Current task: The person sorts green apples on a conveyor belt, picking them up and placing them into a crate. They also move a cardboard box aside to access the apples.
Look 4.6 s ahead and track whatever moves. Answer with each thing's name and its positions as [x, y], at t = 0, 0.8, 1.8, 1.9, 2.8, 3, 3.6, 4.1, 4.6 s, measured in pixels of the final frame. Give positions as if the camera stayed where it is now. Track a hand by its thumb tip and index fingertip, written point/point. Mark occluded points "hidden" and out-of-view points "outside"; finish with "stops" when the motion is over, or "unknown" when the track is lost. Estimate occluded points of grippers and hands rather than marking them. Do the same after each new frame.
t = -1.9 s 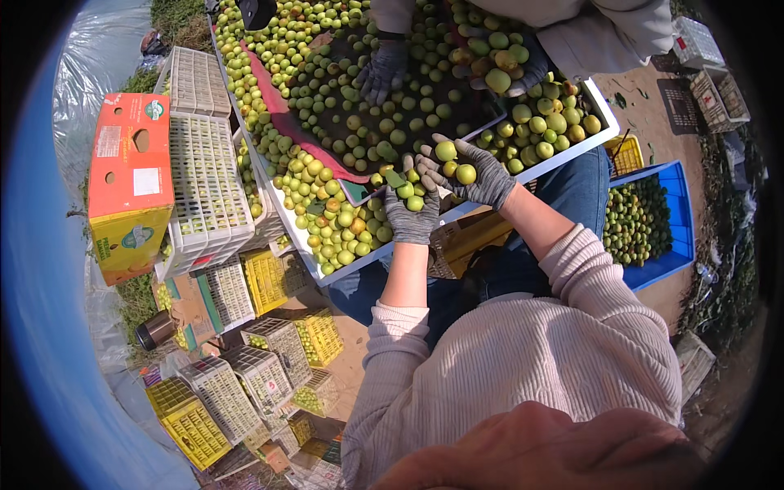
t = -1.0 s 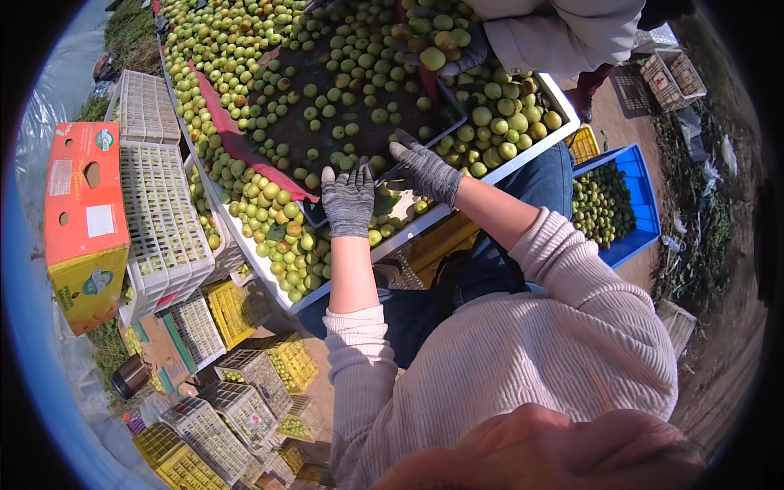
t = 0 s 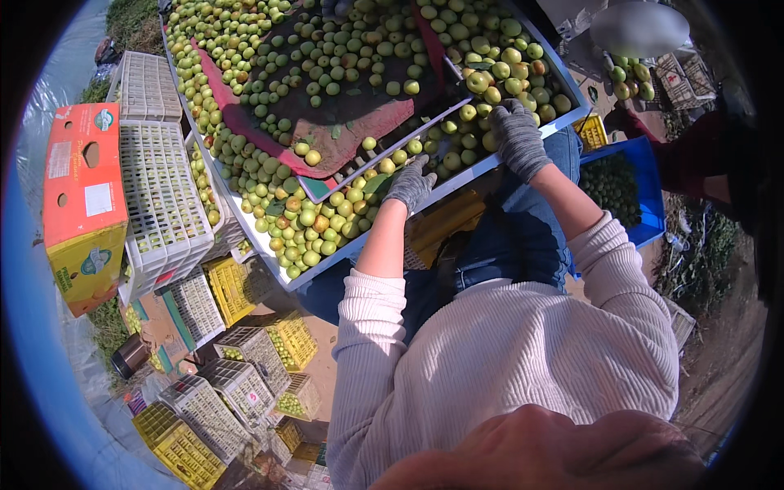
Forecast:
left hand: [434, 177]/[424, 160] [436, 183]/[426, 171] [414, 168]/[408, 167] [406, 171]/[407, 170] [406, 178]/[398, 168] [417, 184]/[399, 168] [415, 176]/[417, 143] [440, 183]/[440, 158] [468, 178]/[464, 162]
right hand: [500, 127]/[494, 113] [505, 118]/[498, 85] [425, 103]/[426, 103] [396, 109]/[398, 103] [613, 144]/[614, 136] [509, 146]/[500, 123] [461, 156]/[445, 141] [453, 169]/[457, 156] [389, 75]/[395, 65]

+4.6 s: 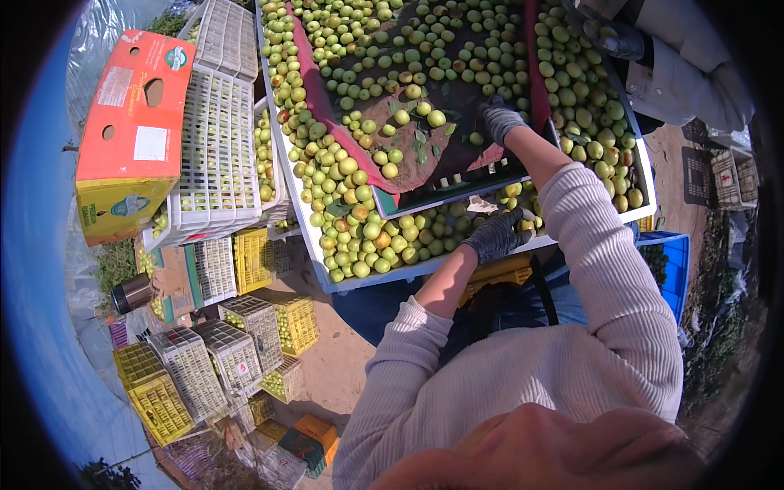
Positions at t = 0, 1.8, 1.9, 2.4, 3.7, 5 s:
left hand: [531, 238]/[530, 221] [491, 210]/[485, 169] [491, 210]/[484, 169] [490, 204]/[485, 168] [311, 248]/[285, 242] [469, 231]/[464, 205]
right hand: [483, 110]/[490, 101] [426, 67]/[426, 62] [428, 60]/[428, 53] [434, 73]/[435, 68] [492, 204]/[479, 196] [485, 231]/[480, 214]

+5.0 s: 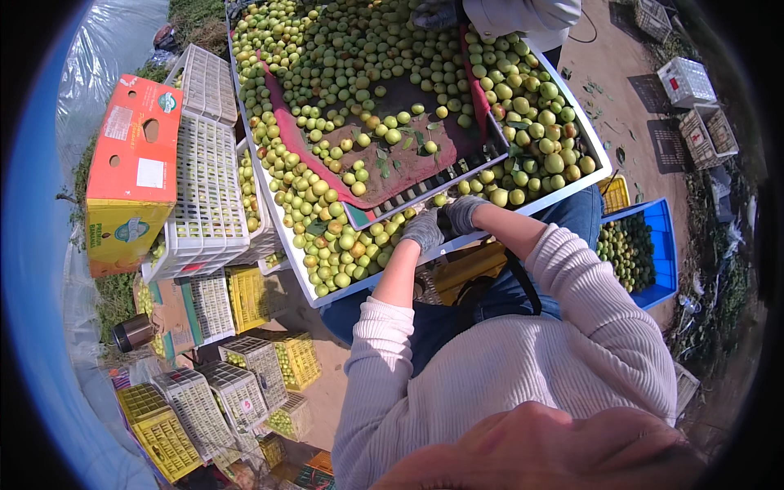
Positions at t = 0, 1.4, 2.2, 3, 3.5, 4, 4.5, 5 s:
left hand: [441, 235]/[434, 214] [464, 193]/[450, 172] [470, 182]/[453, 161] [154, 212]/[128, 217] [108, 180]/[92, 199] [107, 179]/[98, 200] [105, 184]/[101, 201] [112, 239]/[109, 242]
right hand: [455, 232]/[449, 218] [513, 121]/[519, 107] [509, 105]/[520, 84] [464, 136]/[457, 109] [419, 200]/[432, 187] [418, 191]/[430, 184] [277, 131]/[264, 98] [104, 216]/[104, 172]

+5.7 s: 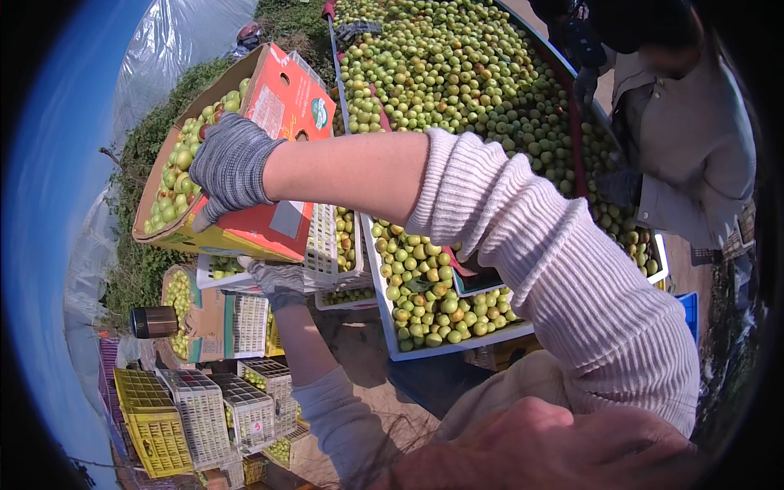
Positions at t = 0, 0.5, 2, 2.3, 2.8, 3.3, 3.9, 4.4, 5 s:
orange and yellow cardboard box: [239, 157] [244, 159] [300, 154] [376, 144] [425, 102] [428, 105] [451, 113] [453, 119] [426, 120]
left hand: [234, 258]/[256, 236] [236, 259]/[254, 235] [260, 259]/[278, 231] [281, 224]/[304, 198] [378, 168]/[391, 155] [394, 181]/[413, 176] [376, 165]/[387, 175] [375, 157]/[378, 172] [343, 168]/[352, 174]
right hand: [207, 238]/[237, 182] [210, 240]/[234, 182] [340, 268]/[356, 227] [391, 205]/[413, 186] [508, 138]/[502, 131] [532, 120]/[518, 118] [563, 101]/[535, 95] [561, 115]/[534, 106] [545, 103]/[516, 96]

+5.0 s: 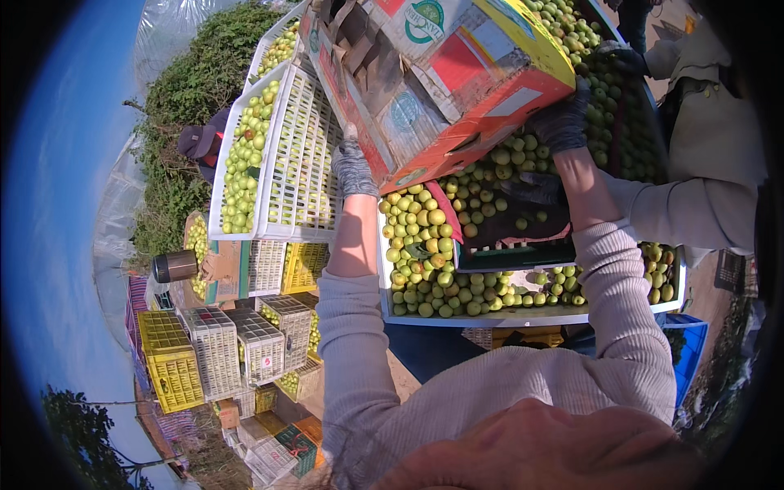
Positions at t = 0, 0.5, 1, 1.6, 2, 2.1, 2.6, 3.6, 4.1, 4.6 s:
orange and yellow cardboard box: [431, 81] [432, 65] [429, 50] [448, 36] [408, 50] [381, 59] [241, 292] [358, 450] stops
left hand: [345, 126]/[359, 130] [354, 136]/[363, 148] [366, 131]/[373, 141] [364, 126]/[370, 131] [377, 170]/[391, 161] [374, 178]/[392, 163] [342, 270]/[359, 251] [300, 385]/[303, 370] [512, 269]/[507, 242] [516, 273]/[513, 242]
right hand: [580, 74]/[548, 60] [583, 63]/[554, 52] [612, 51]/[585, 34] [651, 72]/[619, 48] [656, 43]/[607, 18] [643, 20]/outside outside/[209, 433] [487, 316]/[488, 303] [516, 283]/[518, 270] [465, 187]/[457, 175]

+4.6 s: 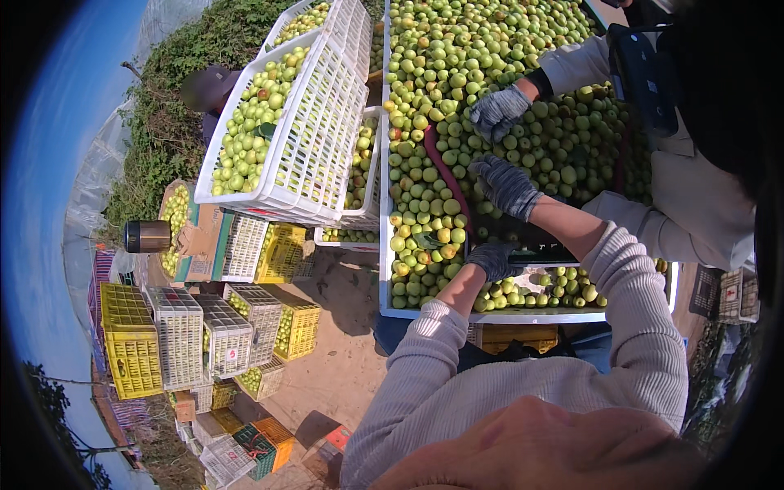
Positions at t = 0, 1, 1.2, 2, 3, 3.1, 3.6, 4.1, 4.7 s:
handful of green apples: hidden hidden hidden [545, 251] [548, 229] hidden hidden hidden hidden
right hand: [482, 182]/[475, 169] [469, 72]/[460, 62] [490, 71]/[482, 64] [557, 229]/[545, 216] [547, 229]/[542, 219] [531, 274]/[533, 264] [529, 289]/[530, 283] [521, 291]/[521, 277] [531, 286]/[534, 274]

